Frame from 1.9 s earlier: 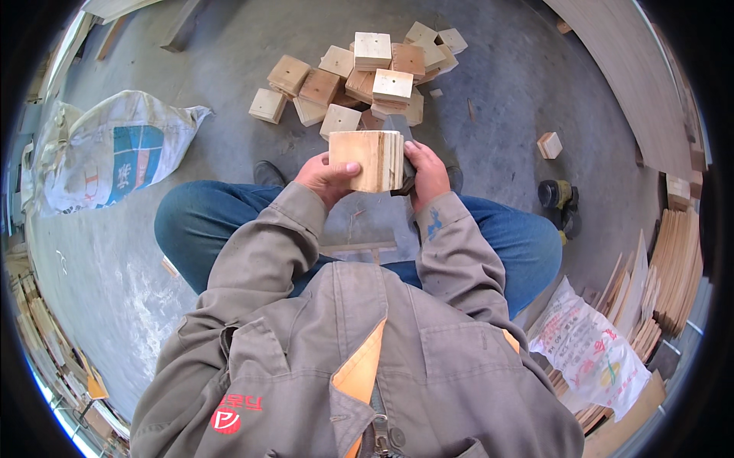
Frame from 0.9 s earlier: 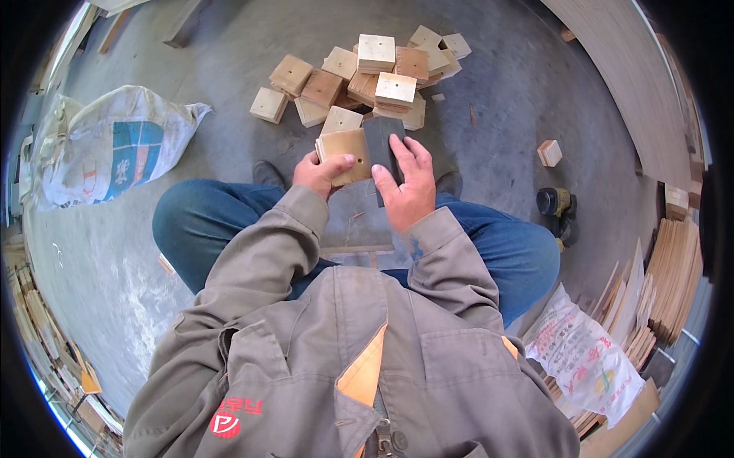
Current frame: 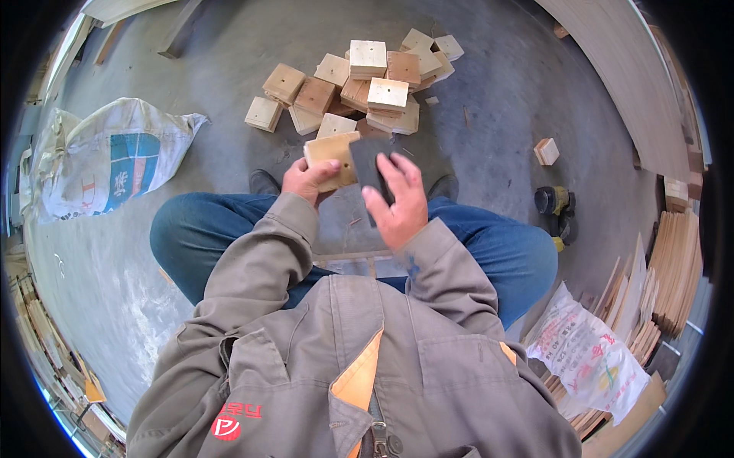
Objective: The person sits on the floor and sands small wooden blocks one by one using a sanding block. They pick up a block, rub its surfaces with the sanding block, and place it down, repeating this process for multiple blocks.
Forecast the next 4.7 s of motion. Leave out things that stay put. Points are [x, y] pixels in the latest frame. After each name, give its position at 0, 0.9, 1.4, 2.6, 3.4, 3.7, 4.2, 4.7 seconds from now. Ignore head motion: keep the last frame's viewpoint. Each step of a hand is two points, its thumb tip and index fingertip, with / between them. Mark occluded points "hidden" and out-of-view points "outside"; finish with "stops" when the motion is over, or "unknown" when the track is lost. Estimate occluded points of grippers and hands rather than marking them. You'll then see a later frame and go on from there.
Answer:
dark gray sanding block: [373, 174] [425, 147] [402, 153] [385, 161] [396, 151] [406, 134] [401, 140] [410, 138]
tan plywood block with hole: [333, 160] [350, 166] [334, 156] [347, 137] [351, 139] [359, 144] [355, 143] [361, 152]
left hand: [335, 165]/[330, 155] [340, 162]/[342, 158] [323, 159]/[320, 151] [354, 151]/[336, 140] [352, 150]/[337, 140] [356, 154]/[340, 144] [355, 156]/[337, 146] [356, 160]/[343, 151]
right hand: [369, 192]/[383, 156] [422, 148]/[434, 134] [401, 154]/[412, 137] [372, 175]/[401, 142] [380, 167]/[407, 134] [387, 152]/[413, 123] [386, 160]/[407, 128] [394, 155]/[417, 126]

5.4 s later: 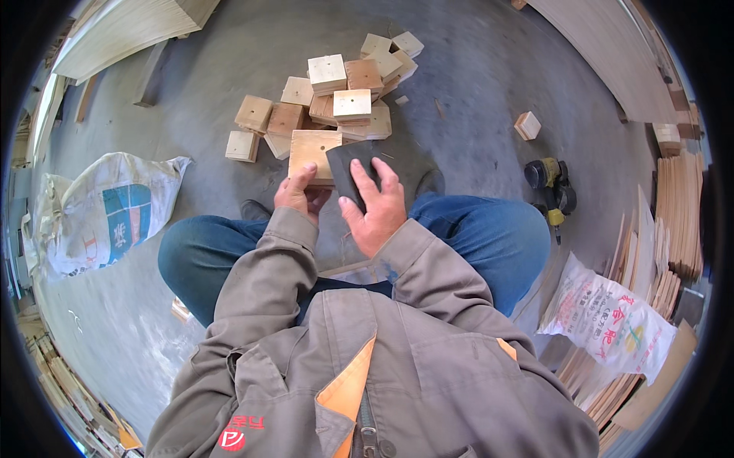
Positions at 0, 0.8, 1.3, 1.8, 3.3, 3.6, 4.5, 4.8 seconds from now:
dark gray sanding block: [354, 175] [366, 161] [403, 142] [396, 144] [369, 150] [339, 159] [359, 145] [379, 165]
tan plywood block with hole: [314, 157] [326, 167] [345, 170] [329, 174] [345, 191] [329, 186] [333, 184] [327, 182]
left hand: [310, 168]/[307, 165] [319, 174]/[320, 170] [333, 182]/[337, 167] [333, 183]/[298, 157] [343, 201]/[334, 183] [338, 201]/[326, 177] [331, 195]/[316, 171] [330, 201]/[309, 165]
right hand: [347, 200]/[357, 160] [359, 182]/[373, 145] [397, 146]/[416, 129] [390, 150]/[405, 131] [369, 178]/[371, 147] [347, 188]/[347, 153] [360, 179]/[366, 144] [373, 179]/[379, 151]

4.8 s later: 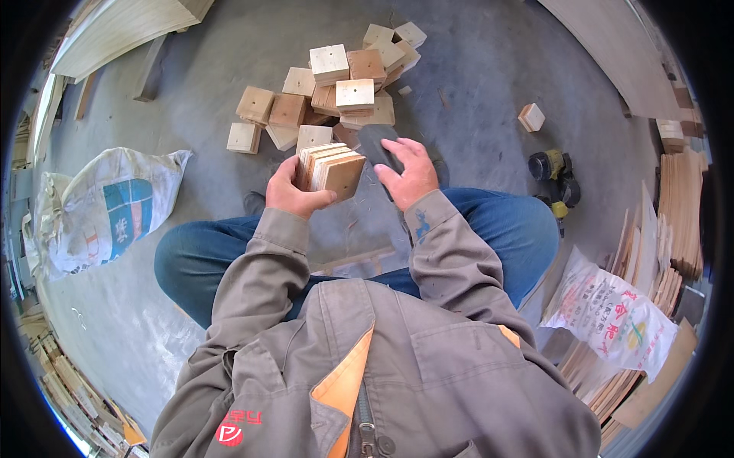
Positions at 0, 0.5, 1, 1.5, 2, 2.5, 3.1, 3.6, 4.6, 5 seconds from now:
dark gray sanding block: [383, 155] [379, 158] [345, 149] [345, 149] [390, 135] [369, 139] [377, 140] [390, 134] [411, 139] [411, 145]
tan plywood block with hole: [330, 172] [333, 174] [326, 177] [320, 174] [299, 156] [305, 157] [310, 156] [279, 154] [191, 313] [228, 321]
left hand: [333, 191]/[312, 155] [334, 194]/[312, 155] [324, 187]/[319, 167] [325, 181]/[314, 163] [306, 160]/[280, 160] [312, 162]/[284, 160] [297, 158]/[297, 158] [285, 157]/[258, 146] [190, 318]/[197, 314] [228, 327]/[236, 324]
right hand: [377, 169]/[383, 141] [378, 171]/[383, 145] [352, 180]/[350, 145] [350, 179]/[352, 142] [379, 154]/[401, 123] [357, 171]/[370, 136] [370, 156]/[391, 128] [385, 147]/[408, 122] [413, 146]/[427, 132] [408, 157]/[423, 140]

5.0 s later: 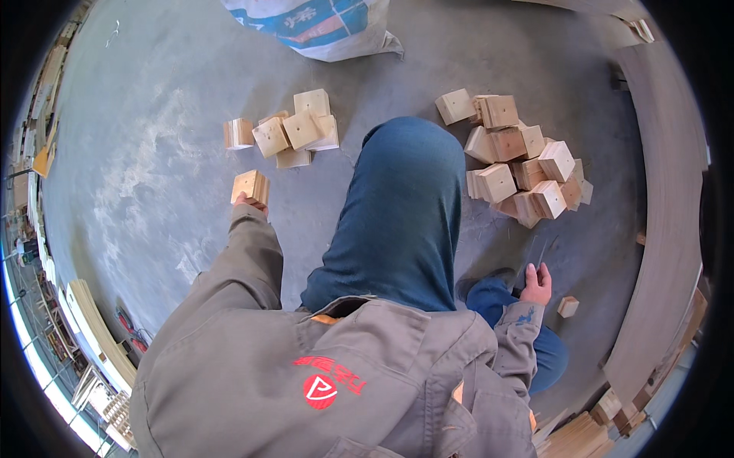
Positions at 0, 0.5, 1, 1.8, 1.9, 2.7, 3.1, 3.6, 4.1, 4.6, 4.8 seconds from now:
dark gray sanding block: [536, 259] [530, 260] [534, 258] [555, 263] [556, 265] [552, 271] [552, 264] [548, 261] [549, 260] [555, 258] [559, 262]
tan plywood block with hole: [250, 189] [263, 166] [264, 175] hidden hidden hidden hidden hidden hidden hidden hidden
pale plywood block with hole: [495, 183] [495, 183] [495, 183] [495, 183] [495, 183] [494, 182] [497, 185] [481, 185] [478, 192] [538, 193] [532, 211]
left hand: [239, 191]/[246, 195] [253, 179]/[258, 187] [296, 188]/[294, 188] [520, 130]/[524, 95] [516, 141]/[519, 105] [496, 192]/[494, 161] [485, 195]/[496, 167] [461, 200]/[478, 165] [478, 199]/[469, 168] [536, 185]/[523, 178] [526, 204]/[518, 196]
right hand: [531, 265]/[540, 263] [525, 268]/[538, 265] [530, 262]/[544, 259] [555, 270]/[560, 265] [556, 270]/[559, 266] [551, 278]/[553, 274] [550, 271]/[555, 267] [546, 267]/[551, 264] [547, 265]/[552, 262] [553, 263]/[559, 260] [561, 268]/[564, 256]

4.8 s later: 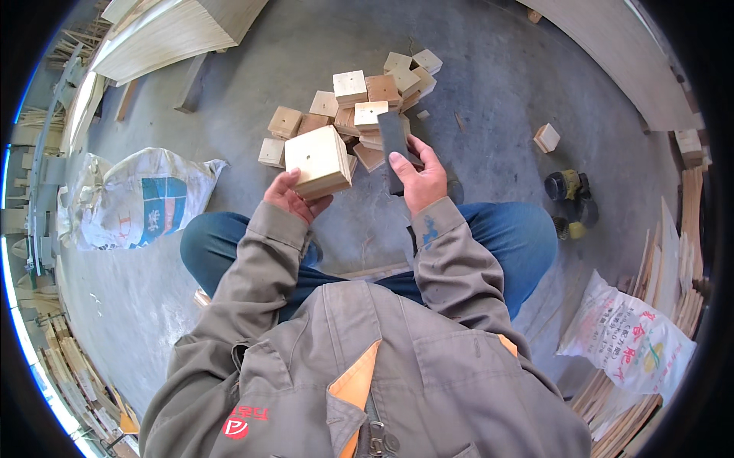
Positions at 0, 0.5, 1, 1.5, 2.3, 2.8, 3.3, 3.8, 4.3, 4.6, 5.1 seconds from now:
dark gray sanding block: [395, 150] [366, 169] [372, 157] [373, 157] [379, 154] [377, 162] [362, 174] [360, 180] [416, 146] [392, 154] [385, 155]
pale plywood block with hole: [318, 161] [332, 174] [341, 178] [340, 175] [349, 176] [345, 176] [330, 167] [327, 166] [356, 179] [348, 174] [345, 173]
left hand: [296, 171]/[312, 164] [332, 183]/[333, 175] [347, 191]/[328, 177] [341, 188]/[331, 177] [349, 190]/[344, 178] [343, 187]/[339, 179] [334, 181]/[330, 175] [331, 179]/[328, 174] [346, 182]/[351, 181] [330, 176]/[340, 178] [326, 170]/[338, 172]
right hand: [393, 154]/[402, 138] [360, 185]/[375, 158] [365, 173]/[380, 144] [365, 172]/[379, 146] [375, 164]/[386, 145] [371, 172]/[381, 152] [364, 184]/[374, 160] [360, 188]/[371, 162] [414, 144]/[424, 132] [393, 152]/[400, 138] [386, 154]/[392, 138]

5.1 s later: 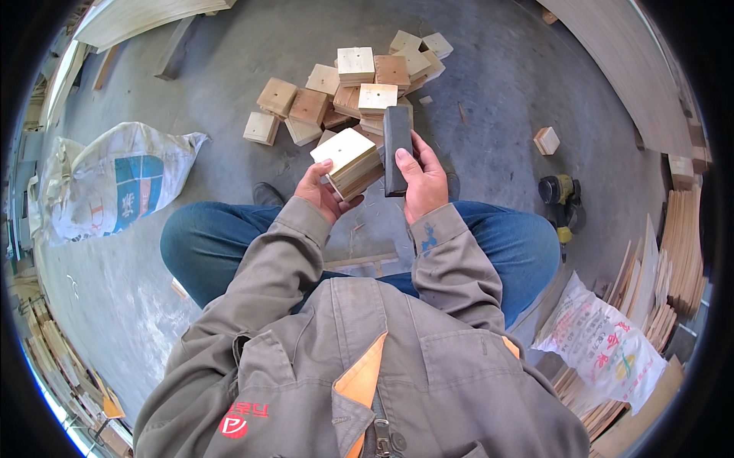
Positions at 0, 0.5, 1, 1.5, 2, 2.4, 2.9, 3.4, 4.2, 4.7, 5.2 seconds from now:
dark gray sanding block: [397, 150] [408, 149] [393, 150] [397, 150] [396, 155] [408, 149] [421, 146] [400, 154] [371, 161] [396, 148] [384, 151]
pale plywood block with hole: [347, 164] [346, 167] [354, 168] [358, 171] [355, 168] [362, 170] [360, 174] [361, 174] [333, 166] [357, 178] [341, 169]
left hand: [328, 160]/[337, 159] [331, 163]/[336, 161] [351, 177]/[342, 162] [352, 178]/[348, 165] [348, 177]/[346, 163] [353, 180]/[357, 162] [358, 190]/[329, 141] [356, 186]/[340, 145] [325, 158]/[333, 156] [342, 164]/[351, 164] [325, 159]/[339, 156]
right hand: [399, 150]/[405, 131] [405, 150]/[413, 132] [388, 162]/[401, 141] [390, 157]/[398, 139] [391, 161]/[399, 143] [405, 151]/[416, 137] [423, 146]/[431, 132] [409, 150]/[405, 137] [366, 176]/[384, 145] [390, 157]/[406, 136] [377, 168]/[392, 141]

